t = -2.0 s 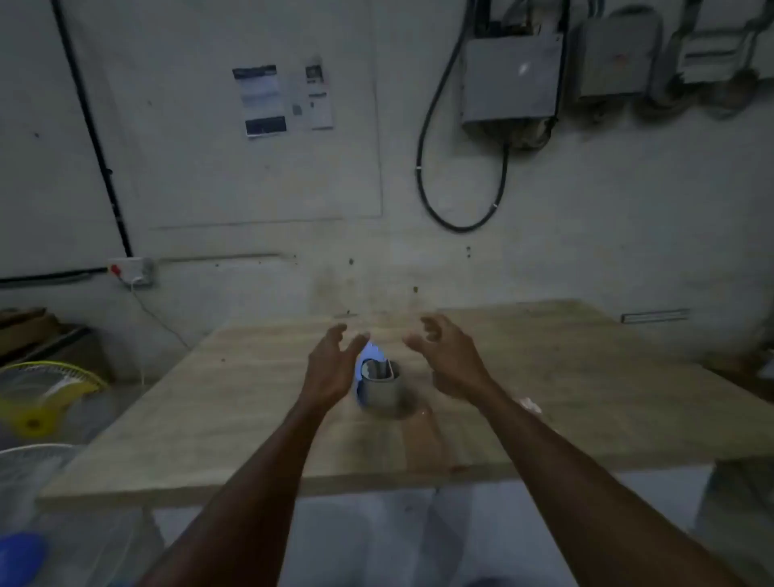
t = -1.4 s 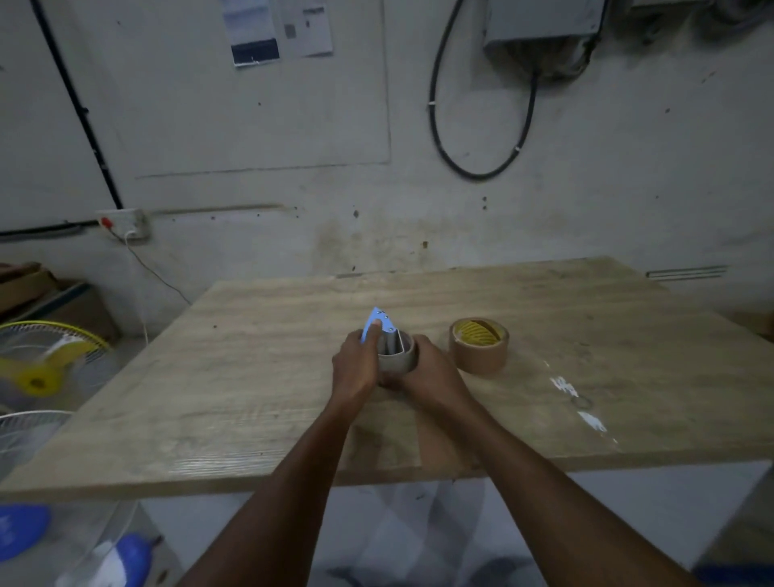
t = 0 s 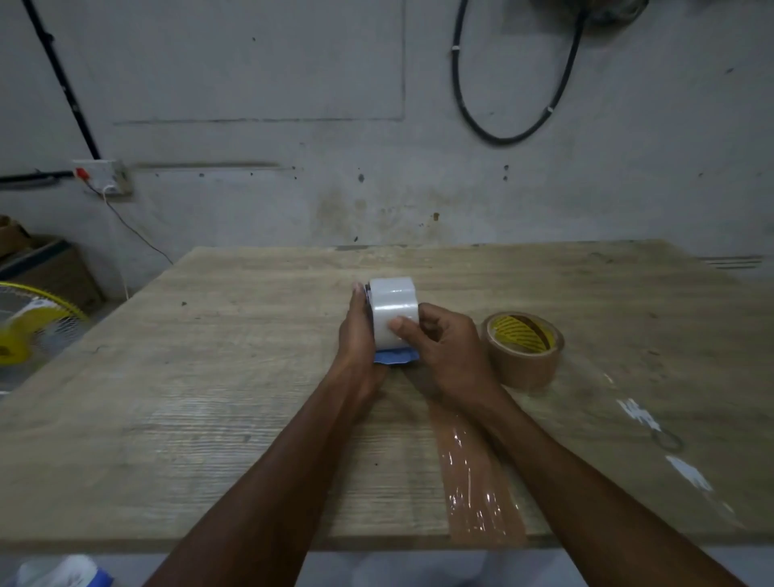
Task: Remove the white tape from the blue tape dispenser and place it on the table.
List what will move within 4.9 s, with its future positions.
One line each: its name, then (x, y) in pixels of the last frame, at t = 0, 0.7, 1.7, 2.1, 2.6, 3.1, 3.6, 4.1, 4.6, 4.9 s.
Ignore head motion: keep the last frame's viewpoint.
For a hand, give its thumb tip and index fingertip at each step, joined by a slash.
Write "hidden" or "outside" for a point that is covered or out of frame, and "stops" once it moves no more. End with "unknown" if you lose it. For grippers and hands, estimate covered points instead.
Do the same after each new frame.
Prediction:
blue tape dispenser: (389, 332) (393, 324) (374, 313) (381, 315) (386, 316) (398, 315) (402, 321) (404, 321) (397, 319) (396, 318)
white tape roll: (394, 312) (395, 296) (428, 276) (433, 261) (461, 236) (630, 241) (645, 295) (645, 317) (645, 312) (650, 320)
left hand: (358, 286)/(394, 300) (368, 282)/(399, 294) (353, 291)/(387, 296) (358, 295)/(388, 302) (360, 286)/(397, 294) (376, 283)/(413, 289) (402, 284)/(415, 286) (401, 284)/(423, 290) (380, 285)/(413, 292) (378, 283)/(410, 291)
right hand: (395, 323)/(391, 310) (394, 282)/(410, 276) (436, 276)/(452, 243) (444, 268)/(435, 258) (487, 241)/(468, 239) (623, 244)/(665, 235) (618, 300)/(667, 278) (617, 309)/(672, 296) (618, 305)/(671, 286) (525, 316)/(549, 295)

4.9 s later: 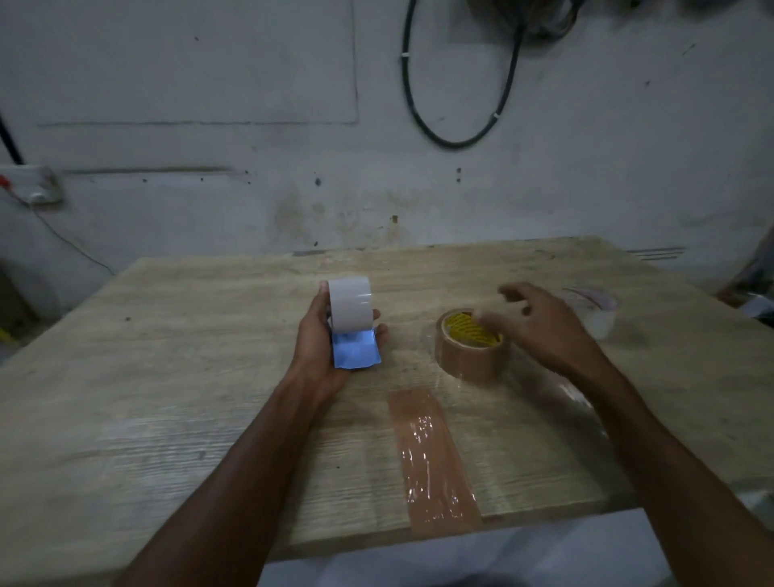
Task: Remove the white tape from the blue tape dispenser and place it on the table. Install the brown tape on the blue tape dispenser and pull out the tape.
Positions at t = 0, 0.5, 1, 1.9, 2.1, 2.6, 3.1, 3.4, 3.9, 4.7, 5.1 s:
blue tape dispenser: (353, 322) (354, 322) (352, 323) (359, 333) (354, 332) (352, 335) (350, 334) (349, 331) (360, 333) stops
brown tape roll: (470, 344) (459, 334) (406, 288) (374, 306) (369, 305) (364, 312) (354, 322) (354, 321) (372, 327) (376, 328) (381, 329)
left hand: (334, 288)/(366, 294) (336, 284)/(366, 289) (338, 292)/(363, 299) (339, 287)/(360, 296) (332, 286)/(353, 294) (335, 281)/(358, 300) (322, 284)/(363, 299) (316, 280)/(357, 300) (336, 279)/(369, 298) (342, 279)/(373, 297) (348, 277)/(381, 297)
right hand: (475, 313)/(497, 292) (438, 341)/(469, 305) (407, 322)/(426, 261) (396, 301)/(382, 296) (390, 305)/(380, 296) (378, 320)/(369, 320) (362, 340)/(354, 335) (360, 337)/(356, 341) (393, 306)/(399, 278) (396, 298)/(397, 292) (398, 299)/(400, 300)

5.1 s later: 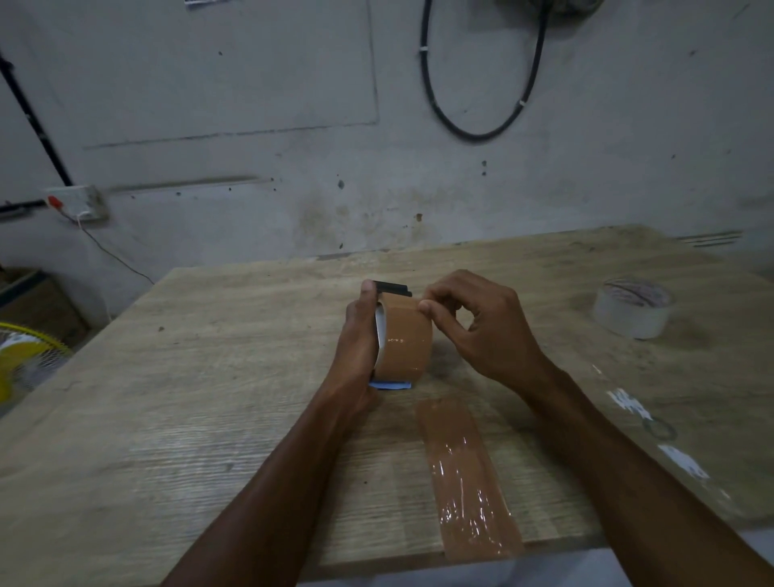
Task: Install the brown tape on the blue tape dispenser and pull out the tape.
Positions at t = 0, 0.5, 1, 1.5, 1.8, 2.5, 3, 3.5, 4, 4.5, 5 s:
brown tape roll: (404, 338) (408, 339) (403, 339) (403, 339) (404, 339) (413, 339) (418, 341) (419, 349) stops
left hand: (370, 281)/(405, 300) (378, 283)/(414, 305) (371, 283)/(405, 304) (370, 283)/(404, 305) (373, 284)/(403, 305) (415, 308)/(404, 297) (425, 333)/(408, 290) (412, 305)/(394, 294) (411, 304)/(396, 300) (408, 311)/(402, 296) (403, 311)/(398, 297)
right hand: (423, 303)/(425, 303) (425, 294)/(424, 302) (428, 291)/(421, 297) (416, 306)/(415, 292) (418, 302)/(418, 297) (422, 295)/(422, 296) (423, 265)/(424, 272) (411, 271)/(410, 286) (391, 265)/(400, 296) (413, 279)/(413, 293) (425, 291)/(421, 301)

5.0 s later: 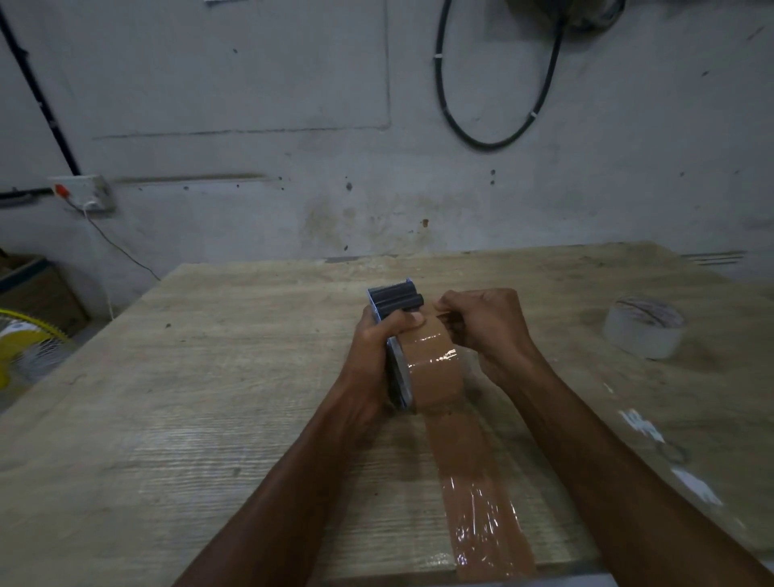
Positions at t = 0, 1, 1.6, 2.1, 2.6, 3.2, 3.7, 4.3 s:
left hand: (418, 321)/(410, 305) (441, 314)/(434, 300) (436, 312)/(429, 295) (439, 314)/(428, 297) (443, 317)/(430, 301) (445, 319)/(427, 294) (451, 325)/(435, 299) (408, 297)/(432, 312)
right hand: (439, 301)/(435, 311) (439, 285)/(433, 282) (432, 275)/(429, 270) (419, 266)/(417, 260) (405, 262)/(405, 259) (401, 256)/(397, 253) (418, 248)/(413, 244) (461, 212)/(452, 219)

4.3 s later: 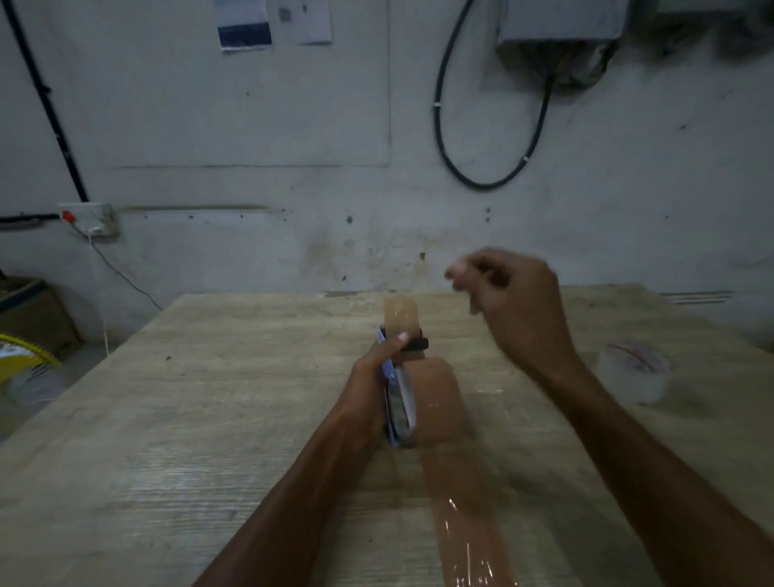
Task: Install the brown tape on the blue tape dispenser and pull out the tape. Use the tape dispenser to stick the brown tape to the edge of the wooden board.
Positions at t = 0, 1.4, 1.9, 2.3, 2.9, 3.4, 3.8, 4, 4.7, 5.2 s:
blue tape dispenser: (399, 381) (477, 396) (522, 533) (504, 572) (492, 552) outside outside outside outside outside
brown tape roll: (432, 401) hidden outside outside outside outside outside outside outside outside
left hand: (407, 338)/(429, 353) (470, 297)/(469, 306) (465, 437)/(467, 435) (462, 456)/(443, 462) (446, 452)/(433, 467) (461, 458)/(438, 469) (455, 462)/(429, 420) (519, 454)/(509, 417) (523, 462)/(520, 419) (524, 462)/(512, 418)
right hand: (458, 265)/(449, 271) (470, 391)/(462, 400) (512, 493)/(494, 511) (492, 528)/(479, 544) (483, 514)/(468, 532) (499, 543)/(493, 577) (496, 573)/outside outside (472, 566)/outside outside

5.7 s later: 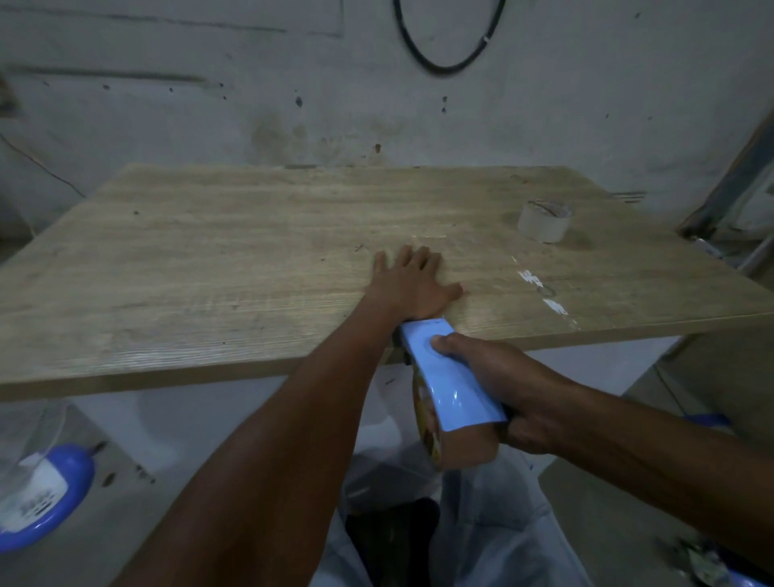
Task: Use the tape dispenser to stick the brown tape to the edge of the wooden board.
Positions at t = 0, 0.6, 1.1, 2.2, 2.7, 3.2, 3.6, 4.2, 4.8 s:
blue tape dispenser: (449, 379) (455, 401) (459, 410) (444, 489) (449, 427) (483, 377) (450, 216) (433, 207) (434, 212)
brown tape roll: (456, 431) (464, 456) (463, 464) (456, 544) (462, 477) (489, 432) (468, 270) hidden hidden
left hand: (463, 284)/(436, 250) (457, 277)/(433, 250) (479, 302)/(433, 258) (477, 305)/(432, 262) (472, 294)/(430, 255) (458, 278)/(423, 246) (416, 264)/(396, 248) (379, 235)/(359, 227) (378, 234)/(354, 225)
right hand: (427, 345)/(422, 372) (435, 366)/(427, 394) (435, 365)/(428, 396) (427, 428)/(417, 452) (440, 373)/(433, 405) (465, 341)/(453, 374) (431, 233)/(438, 230) (432, 226)/(447, 230) (429, 236)/(435, 223)

